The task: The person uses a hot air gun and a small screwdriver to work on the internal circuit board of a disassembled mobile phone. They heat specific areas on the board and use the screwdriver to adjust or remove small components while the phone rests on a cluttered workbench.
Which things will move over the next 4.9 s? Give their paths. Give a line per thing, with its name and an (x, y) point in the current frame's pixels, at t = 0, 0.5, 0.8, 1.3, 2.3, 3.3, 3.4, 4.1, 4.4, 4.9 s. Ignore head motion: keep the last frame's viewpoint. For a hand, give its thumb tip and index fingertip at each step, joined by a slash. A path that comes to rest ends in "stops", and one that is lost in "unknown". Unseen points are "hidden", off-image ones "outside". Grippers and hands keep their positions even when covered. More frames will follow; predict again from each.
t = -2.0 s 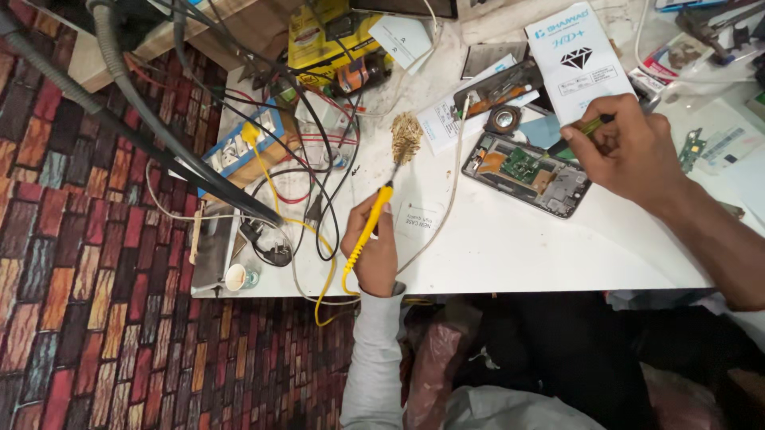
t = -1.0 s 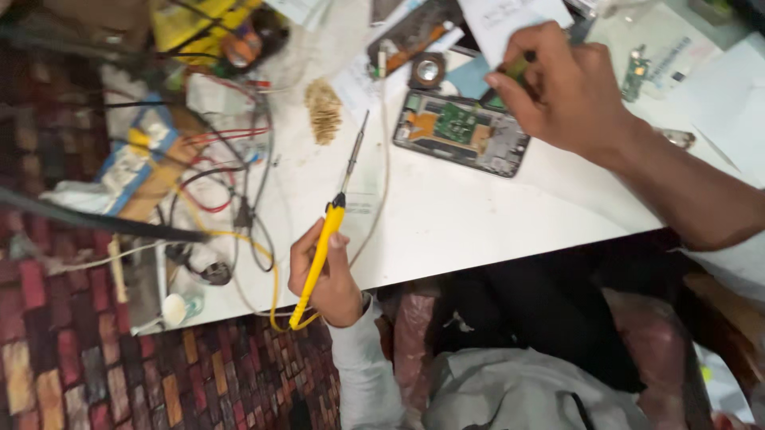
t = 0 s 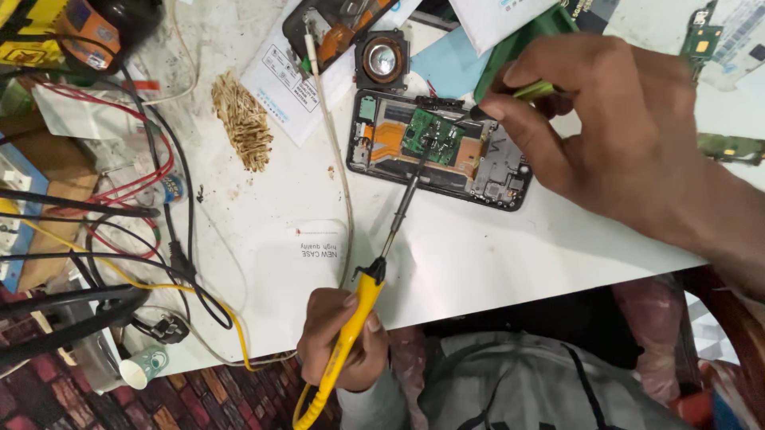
yellow soldering iron: (369, 287) (358, 297) (375, 302) (390, 304) (395, 300) (392, 300) (384, 304) (404, 293) stops
black and green screwdriver: (516, 96) (489, 118) (490, 119) (492, 115) (485, 114) (564, 102) (562, 100) (566, 91) stops
left hand: (367, 305)/(352, 296) (356, 324)/(334, 310) (372, 321)/(350, 311) (388, 322)/(372, 308) (393, 319)/(374, 311) (395, 323)/(379, 312) (389, 329)/(373, 317) (401, 315)/(381, 305) stops
right hand: (491, 105)/(538, 64) (486, 135)/(524, 104) (501, 138)/(530, 123) (494, 139)/(525, 95) (477, 140)/(508, 101) (487, 123)/(509, 101) (487, 122)/(508, 100) (488, 127)/(518, 100) stops

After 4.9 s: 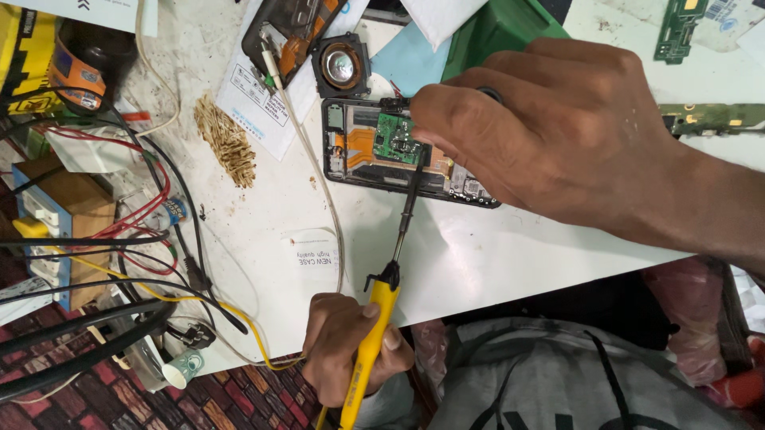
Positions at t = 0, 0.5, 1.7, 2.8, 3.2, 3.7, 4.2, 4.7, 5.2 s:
yellow soldering iron: (385, 295) (386, 296) (391, 297) (391, 296) (391, 294) (392, 295) (388, 291) (360, 302) (377, 286)
black and green screwdriver: (488, 93) (487, 94) (490, 98) (492, 99) (493, 97) (494, 96) (493, 94) (484, 106) (476, 115)
left hand: (383, 315)/(364, 308) (384, 315)/(364, 308) (390, 317)/(372, 311) (387, 316)/(369, 310) (389, 315)/(370, 307) (390, 315)/(371, 307) (384, 314)/(367, 310) (362, 323)/(341, 312) (379, 308)/(358, 300)
right hand: (421, 139)/(433, 112) (420, 138)/(435, 113) (427, 143)/(437, 115) (425, 145)/(434, 118) (427, 142)/(437, 115) (425, 145)/(438, 114) (426, 137)/(435, 113) (434, 129)/(454, 107) (478, 118)/(485, 83)

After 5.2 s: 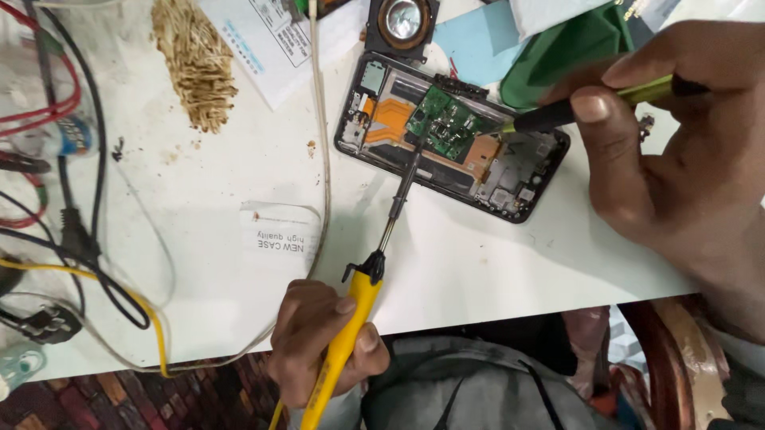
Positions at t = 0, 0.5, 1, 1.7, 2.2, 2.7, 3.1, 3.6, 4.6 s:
yellow soldering iron: (365, 288) (371, 287) (374, 283) (378, 282) (378, 282) (379, 282) (375, 288) (360, 286) (332, 266)
black and green screwdriver: (586, 105) (570, 109) (568, 107) (571, 102) (570, 100) (570, 102) (567, 99) (644, 75) hidden
left hand: (362, 316)/(337, 302) (371, 313)/(352, 296) (372, 311)/(355, 293) (376, 311)/(363, 292) (378, 311)/(364, 291) (378, 311)/(365, 291) (371, 313)/(354, 296) (360, 308)/(333, 296) (330, 289)/(306, 267)
right hand: (579, 110)/(626, 67) (573, 106)/(613, 77) (576, 109)/(609, 77) (578, 106)/(614, 69) (578, 103)/(619, 66) (578, 105)/(619, 67) (567, 98)/(617, 64) (678, 53)/(753, 4) outside

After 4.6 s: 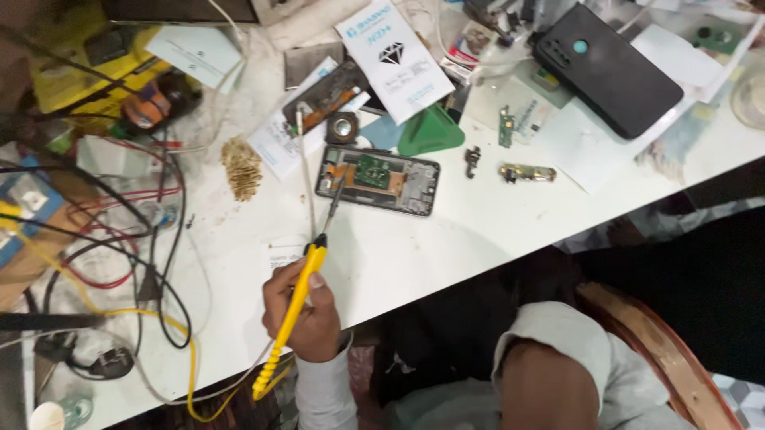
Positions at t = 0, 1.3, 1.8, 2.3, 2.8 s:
yellow soldering iron: (314, 257) (280, 264) (287, 265) (292, 269) (289, 271)
black and green screwdriver: hidden hidden (539, 314) (515, 177) (347, 91)
left hand: (314, 271)/(298, 263) (278, 280)/(263, 271) (284, 280)/(267, 271) stops
right hand: (489, 253)/(477, 232) (400, 312)/(403, 306) (430, 328)/(436, 326) (465, 195)/(482, 180) (342, 102)/(348, 85)

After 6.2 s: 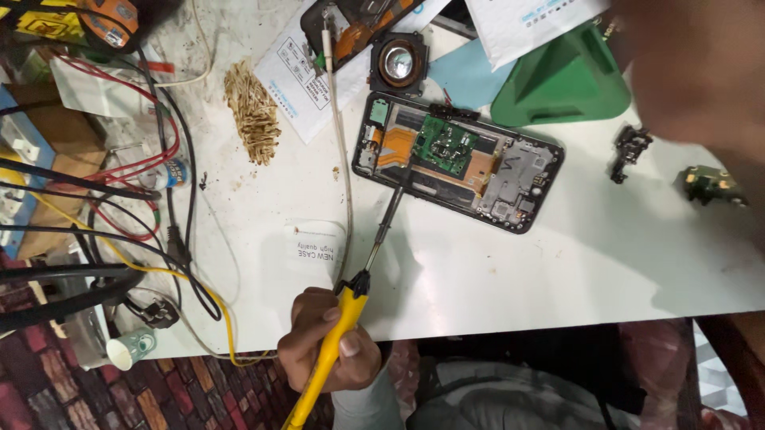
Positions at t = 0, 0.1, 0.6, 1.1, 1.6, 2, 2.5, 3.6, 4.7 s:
yellow soldering iron: (351, 306) (353, 304) (353, 304) (355, 304) (355, 301) (357, 304) (365, 303) stops
left hand: (348, 333)/(328, 314) (349, 331)/(328, 313) (348, 328)/(328, 312) (348, 329)/(328, 313) (350, 328)/(330, 312) (353, 330)/(333, 314) (359, 326)/(341, 311) stops

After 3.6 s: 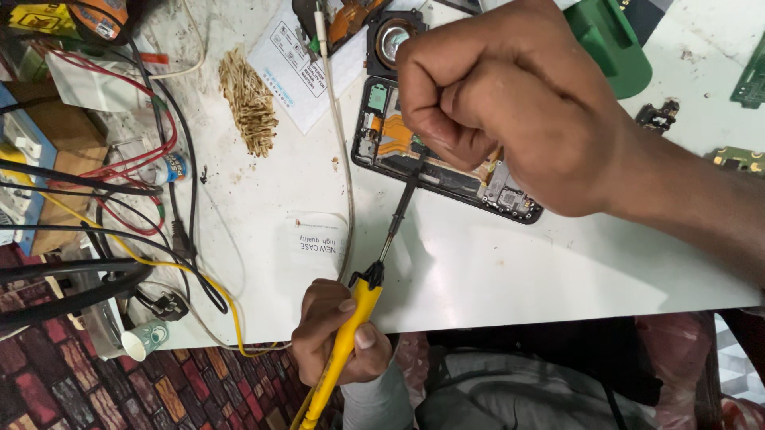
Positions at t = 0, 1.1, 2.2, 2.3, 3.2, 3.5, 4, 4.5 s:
left hand: (359, 319)/(341, 303) (360, 318)/(342, 305) (367, 318)/(346, 310) (367, 321)/(346, 312) (365, 336)/(341, 325) (364, 329)/(343, 320) stops
right hand: (471, 101)/(466, 146) (464, 102)/(466, 148) (401, 77)/(461, 146) (406, 79)/(463, 147) (409, 75)/(474, 145) stops

